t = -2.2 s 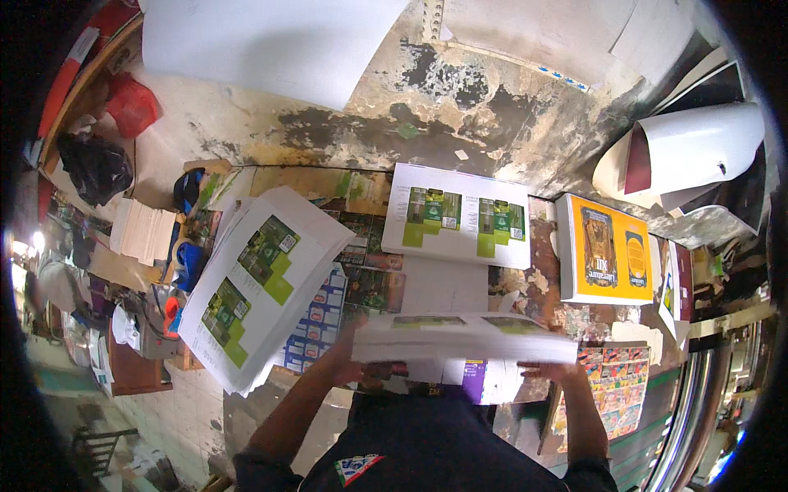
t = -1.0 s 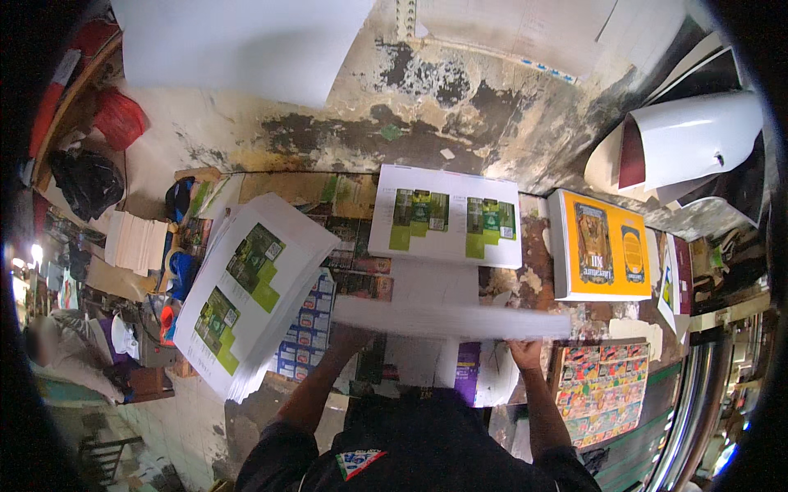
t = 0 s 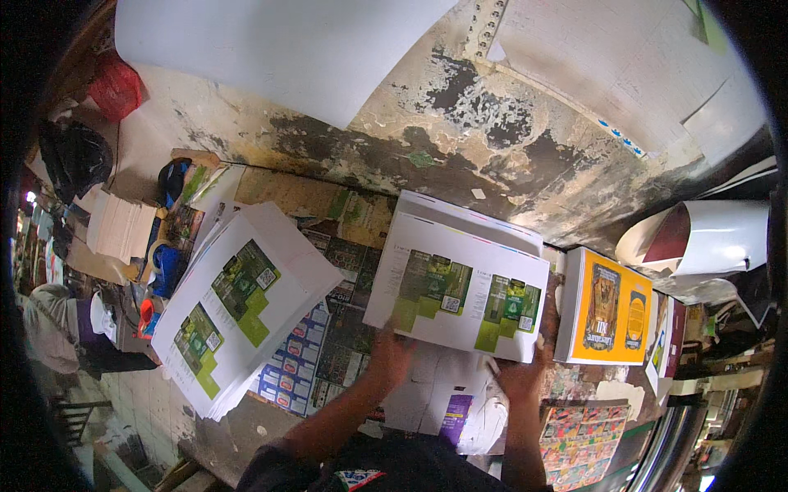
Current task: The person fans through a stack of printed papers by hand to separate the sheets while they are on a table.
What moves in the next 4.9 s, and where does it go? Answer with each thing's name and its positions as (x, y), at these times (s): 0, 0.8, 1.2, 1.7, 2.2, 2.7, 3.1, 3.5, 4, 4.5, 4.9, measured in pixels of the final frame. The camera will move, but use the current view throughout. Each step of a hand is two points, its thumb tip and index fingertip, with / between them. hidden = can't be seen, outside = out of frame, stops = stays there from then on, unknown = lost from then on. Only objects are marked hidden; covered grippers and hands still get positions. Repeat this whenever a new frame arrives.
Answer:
thin stack of green-printed sheets: (459, 285) (477, 258) (464, 252) (474, 243) stops
thick stack of green-printed sheets: (234, 307) (234, 307) (234, 307) (234, 307) (235, 304) (251, 309) (242, 323) (242, 320) (239, 350) (285, 384) (376, 447)
left hand: (394, 313)/(404, 308) (419, 237)/(410, 232) (412, 285)/(394, 250) (413, 288)/(396, 254) (180, 361)/(166, 367) (207, 357)/(203, 349) (200, 366)/(204, 354) (197, 365)/(202, 353) (182, 357)/(199, 351) (227, 390)/(235, 377) (293, 400)/(316, 406)
right hand: (544, 343)/(515, 331) (546, 269)/(534, 268) (532, 305)/(539, 283) (528, 320)/(552, 289) (390, 275)/(390, 274) (296, 232)/(309, 220) (297, 260)/(311, 229) (299, 257)/(316, 228) (314, 310)/(325, 302) (361, 333)/(356, 334) (505, 424)/(484, 423)

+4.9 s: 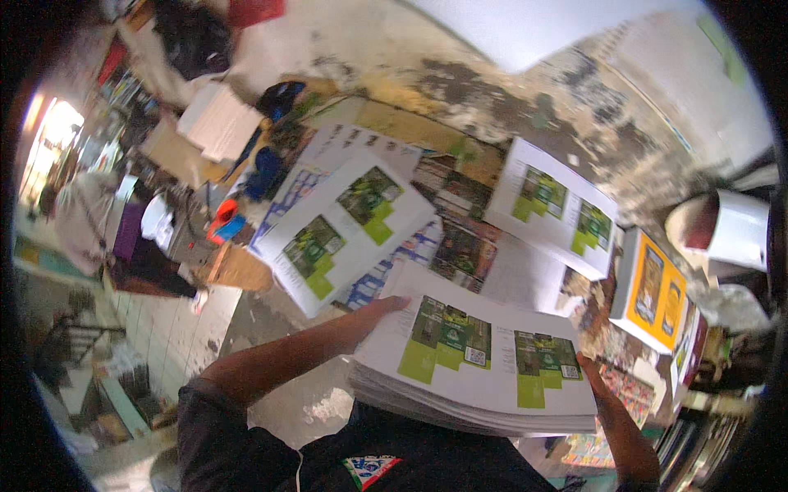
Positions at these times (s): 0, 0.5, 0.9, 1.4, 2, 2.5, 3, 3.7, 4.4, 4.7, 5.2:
thick stack of green-printed sheets: (478, 357) (505, 358) (514, 345) (521, 348) (523, 336) (517, 340) (515, 339) (513, 337) (541, 331) (539, 341) (515, 337)
left hand: (408, 300)/(419, 316) (421, 285)/(410, 297) (415, 248)/(452, 250) (427, 245)/(468, 281) (432, 206)/(452, 244) (412, 256)/(443, 258) (403, 269)/(430, 259) (453, 296)/(424, 219) (402, 306)/(417, 261) (440, 355)/(421, 271) (398, 327)/(394, 271)
right hand: (580, 350)/(557, 356) (599, 380)/(580, 374) (627, 345)/(596, 329) (622, 346)/(596, 358) (628, 311)/(612, 310) (617, 355)/(596, 334) (628, 363)/(606, 333) (589, 367)/(609, 333) (562, 387)/(572, 353) (535, 387)/(540, 353) (572, 375)/(573, 333)

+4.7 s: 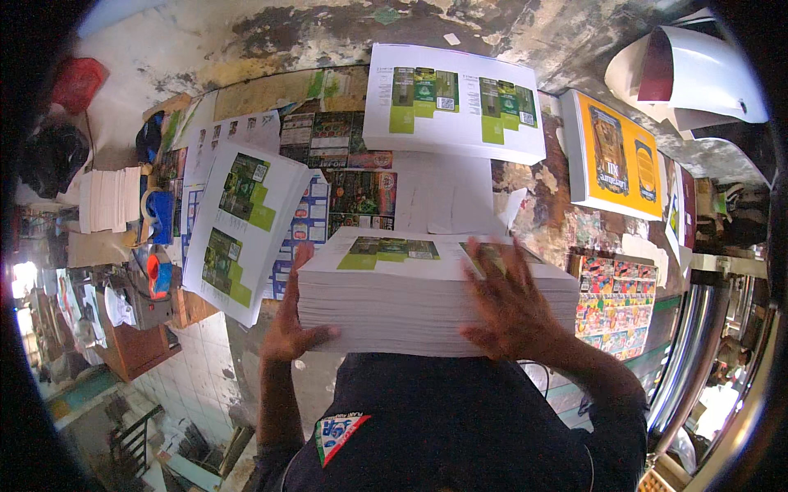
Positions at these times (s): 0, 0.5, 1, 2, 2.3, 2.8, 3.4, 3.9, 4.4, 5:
thick stack of green-printed sheets: (433, 295) (410, 297) (436, 292) (434, 269) (445, 270) (458, 287) (455, 292) (440, 296) (436, 271) (434, 188)
left hand: (337, 338)/(298, 248) (293, 320)/(278, 257) (283, 265)/(299, 240) (245, 245)/(285, 224) (267, 244)/(314, 210) (268, 265)/(315, 228) (265, 275)/(300, 230) (231, 285)/(270, 242) (299, 251)/(336, 235) (301, 168)/(329, 158)
right hand: (469, 338)/(459, 297) (518, 307)/(503, 253) (601, 258)/(574, 237) (571, 242)/(535, 231) (558, 247)/(534, 235) (562, 331)/(552, 247) (547, 338)/(554, 262) (599, 280)/(577, 241) (541, 193)/(525, 178) (570, 176)/(548, 162)

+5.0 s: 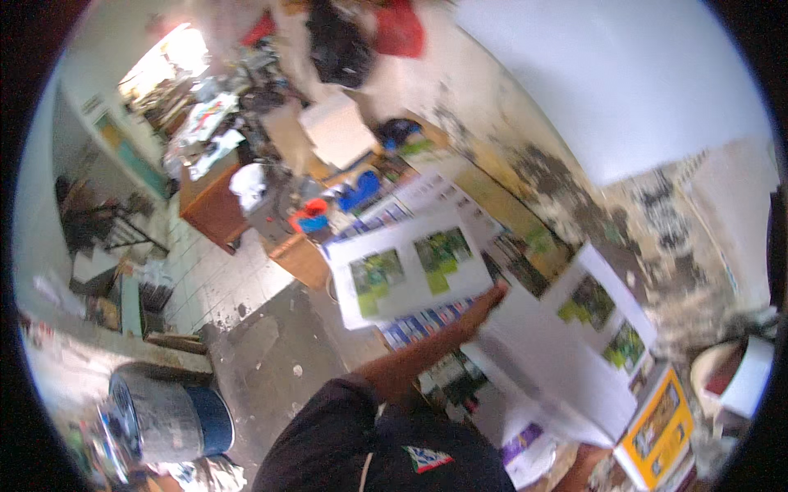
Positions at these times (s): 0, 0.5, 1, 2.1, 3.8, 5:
thick stack of green-printed sheets: (548, 367) (547, 372) (543, 375) (570, 380) (558, 375) (551, 399)
left hand: (498, 282)/(512, 291) (479, 300)/(496, 302) (468, 313)/(482, 290) (517, 371)/(536, 308) (490, 357)/(522, 306) (504, 394)/(553, 340)
right hand: (624, 420)/(617, 403) (622, 454)/(618, 426) (588, 465)/(605, 436) (551, 419)/(605, 388) (527, 392)/(596, 375) (518, 404)/(575, 375)

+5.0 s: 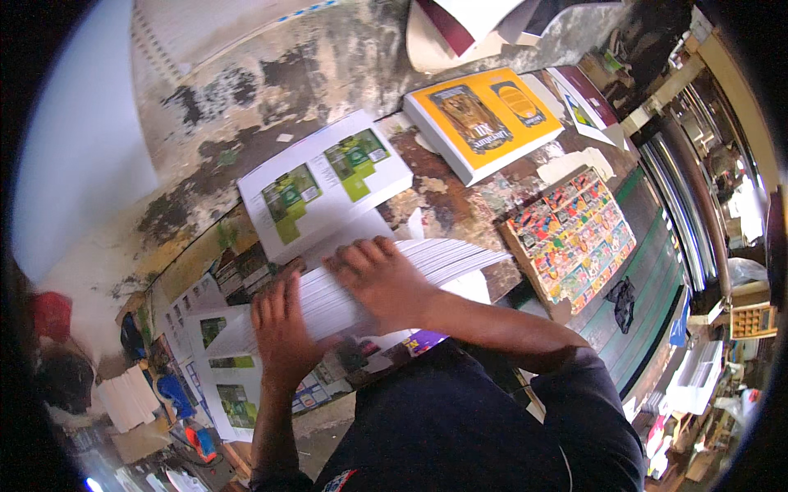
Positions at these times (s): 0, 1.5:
thick stack of green-printed sheets: (359, 285) (383, 283)
left hand: (343, 337)/(291, 276) (340, 312)/(295, 273)
right hand: (354, 328)/(331, 260) (500, 288)/(501, 227)

